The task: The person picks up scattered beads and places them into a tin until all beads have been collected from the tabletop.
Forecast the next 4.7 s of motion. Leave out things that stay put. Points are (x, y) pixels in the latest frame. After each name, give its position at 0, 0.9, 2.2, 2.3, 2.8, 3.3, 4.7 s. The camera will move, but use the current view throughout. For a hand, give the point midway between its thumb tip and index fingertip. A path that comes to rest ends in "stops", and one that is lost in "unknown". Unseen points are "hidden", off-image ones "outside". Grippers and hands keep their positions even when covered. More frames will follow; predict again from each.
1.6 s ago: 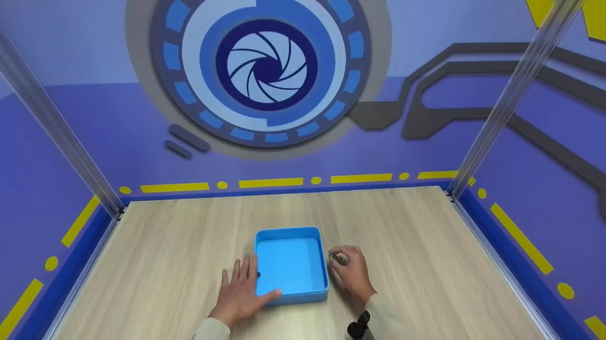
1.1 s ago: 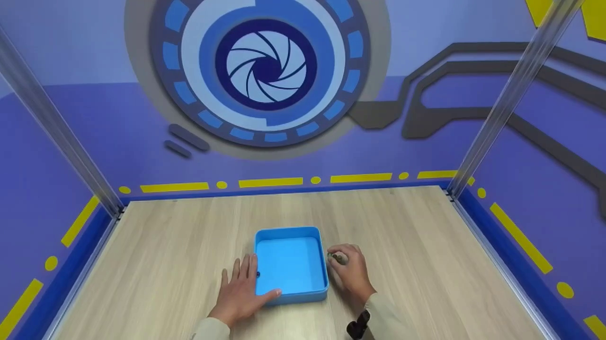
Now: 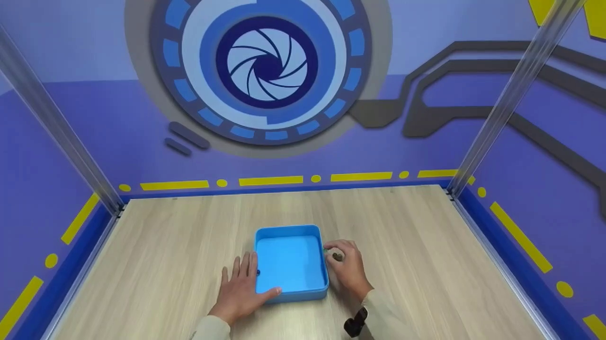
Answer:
green glass bead: (325, 251) (318, 249) (312, 249) (311, 249) (308, 250) (306, 249) (298, 252)
right hand: (328, 253) (321, 251) (314, 252) (313, 251) (311, 252) (308, 252) (301, 254)

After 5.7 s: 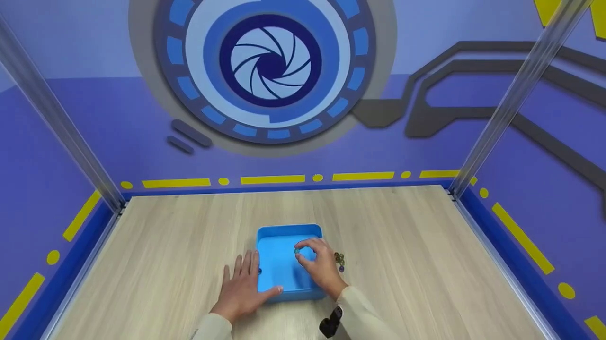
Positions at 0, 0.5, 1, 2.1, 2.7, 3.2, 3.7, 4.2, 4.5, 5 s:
green glass bead: (296, 251) (294, 252) (292, 253) (265, 271) stops
right hand: (298, 254) (296, 254) (294, 255) (297, 255) (299, 254) (301, 254) (304, 254) (307, 253) stops

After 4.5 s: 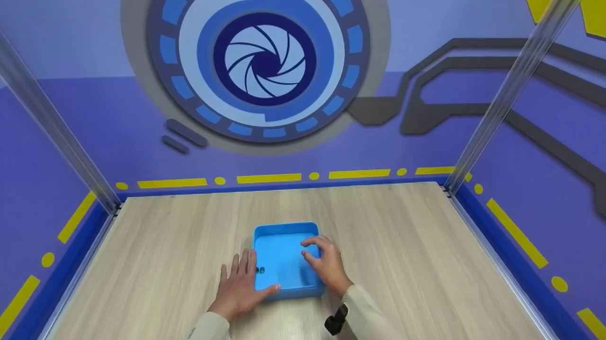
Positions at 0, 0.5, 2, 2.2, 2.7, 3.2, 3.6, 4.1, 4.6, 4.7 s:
right hand: (305, 251) (307, 250) (315, 250) (316, 250) (319, 249) (324, 248) (326, 247) (330, 249) (334, 249) (335, 250)

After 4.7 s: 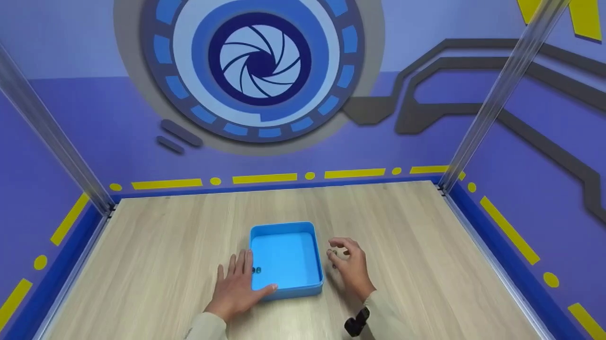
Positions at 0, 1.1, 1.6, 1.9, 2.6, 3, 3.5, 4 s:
right hand: (332, 249) (336, 257) (338, 260) (339, 262) stops

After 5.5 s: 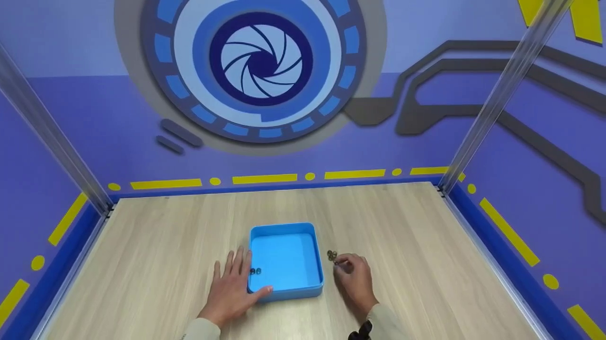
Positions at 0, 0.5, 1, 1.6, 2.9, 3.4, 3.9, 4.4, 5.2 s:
dark blue glass bead: (335, 263) (335, 262) (334, 260) (333, 259) (329, 255) (325, 254) (322, 254) (318, 254) (313, 254)
right hand: (339, 266) (338, 265) (337, 263) (336, 261) (331, 257) (329, 257) (325, 256) (320, 257) (316, 256)

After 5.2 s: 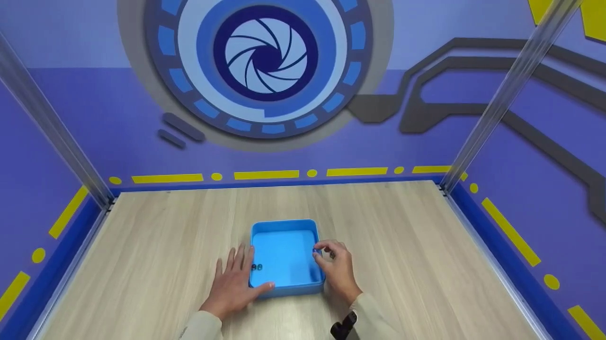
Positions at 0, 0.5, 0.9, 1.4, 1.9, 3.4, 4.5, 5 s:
dark blue glass bead: (314, 250) (310, 250) (309, 249) (306, 246) (302, 245) (292, 248) (288, 250) (287, 254)
right hand: (317, 253) (313, 253) (311, 251) (308, 249) (305, 248) (295, 252) (291, 254) (290, 257)

